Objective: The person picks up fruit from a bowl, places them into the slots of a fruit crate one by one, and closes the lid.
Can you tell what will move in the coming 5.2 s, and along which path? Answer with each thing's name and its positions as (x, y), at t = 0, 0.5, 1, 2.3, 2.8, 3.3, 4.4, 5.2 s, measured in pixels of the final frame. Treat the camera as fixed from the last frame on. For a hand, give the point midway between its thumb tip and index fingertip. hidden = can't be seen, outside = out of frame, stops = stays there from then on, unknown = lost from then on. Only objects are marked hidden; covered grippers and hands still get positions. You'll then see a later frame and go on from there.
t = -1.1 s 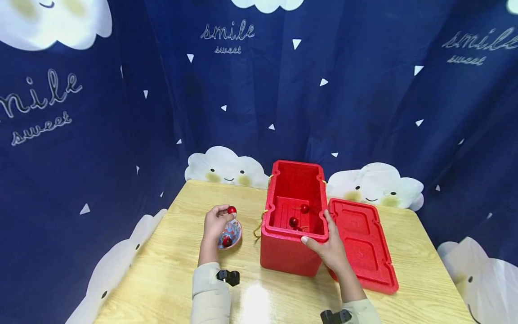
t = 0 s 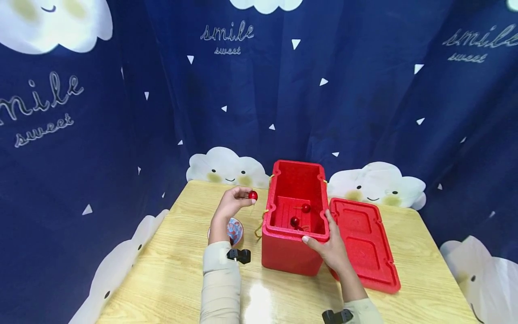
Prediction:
red cherry: (253, 195) (265, 191) (273, 189) (290, 188) (300, 197) (302, 200) hidden hidden
left hand: (255, 196) (268, 192) (276, 189) (293, 188) (303, 197) (305, 200) (293, 200) (273, 209)

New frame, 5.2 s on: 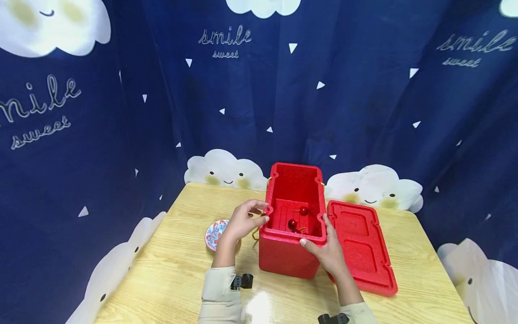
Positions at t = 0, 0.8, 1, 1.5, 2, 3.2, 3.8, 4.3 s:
left hand: (270, 211) (251, 222) (244, 227) (234, 233) stops

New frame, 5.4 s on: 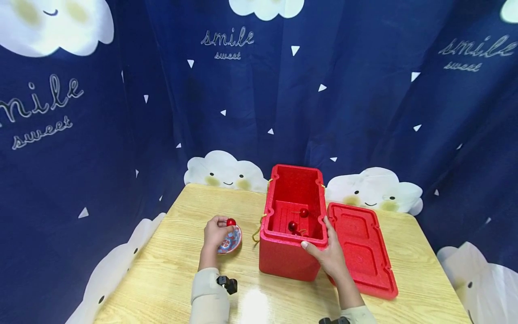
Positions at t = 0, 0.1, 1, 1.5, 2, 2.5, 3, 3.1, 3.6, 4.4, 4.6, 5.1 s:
red cherry: (231, 222) (233, 223) (246, 214) (251, 202) (260, 194) (269, 193) (274, 191) (276, 191) (286, 191) (298, 200) (301, 203) (290, 213)
left hand: (234, 224) (236, 224) (250, 214) (254, 202) (263, 195) (272, 193) (278, 191) (281, 191) (291, 191) (303, 200) stops

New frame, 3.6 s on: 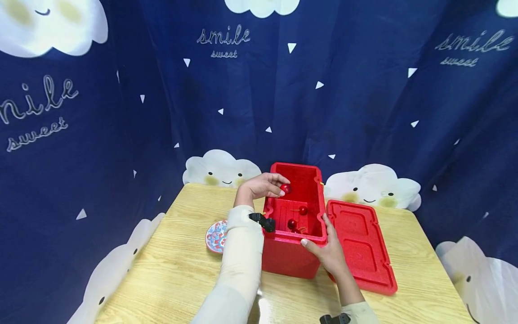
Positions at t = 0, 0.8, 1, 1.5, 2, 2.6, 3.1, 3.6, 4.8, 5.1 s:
red cherry: (285, 189) (297, 198) (299, 201) (288, 212) (276, 224) stops
left hand: (289, 189) (302, 198) (303, 201) (303, 199) (292, 198) (252, 225) (255, 240) (268, 249) (325, 275) (337, 279)
right hand: (316, 226) (315, 226) (315, 225) (315, 226) (315, 226) (331, 234) (347, 244) (353, 256) (375, 261) (381, 261)

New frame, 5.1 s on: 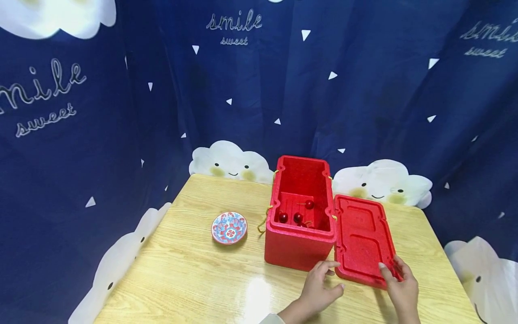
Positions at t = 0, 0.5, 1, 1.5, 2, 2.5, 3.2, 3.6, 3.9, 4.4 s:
red foam crate lid: (364, 239) (364, 239) (365, 239) (365, 240) (367, 243) (369, 250) (381, 249) (382, 248) (389, 244) (389, 236)
left hand: (344, 276) (351, 274) (349, 272) (348, 267) (350, 268) (359, 275) (373, 280) (374, 282) (376, 279) (370, 268)
right hand: (389, 259) (400, 262) (402, 265) (400, 267) (402, 271) (404, 273) (418, 279) (420, 280) (425, 276) (424, 270)

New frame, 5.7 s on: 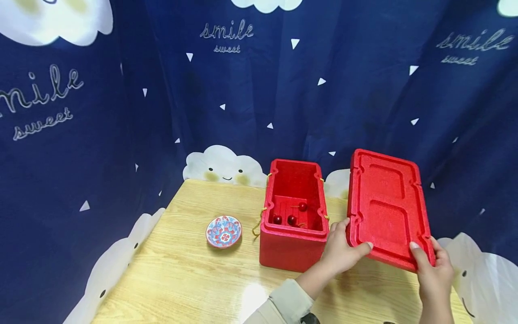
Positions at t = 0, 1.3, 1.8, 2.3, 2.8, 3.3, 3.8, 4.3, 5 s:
red foam crate lid: (388, 205) (345, 180) (330, 171) (318, 162) (315, 153) (310, 153) (304, 154) (310, 155) (307, 178)
left hand: (362, 231) (318, 193) (301, 183) (288, 175) (280, 165) (273, 162) (265, 164) (266, 166) (263, 169)
right hand: (421, 239) (373, 207) (356, 198) (345, 186) (347, 175) (345, 173) (346, 171) (352, 172) (347, 179)

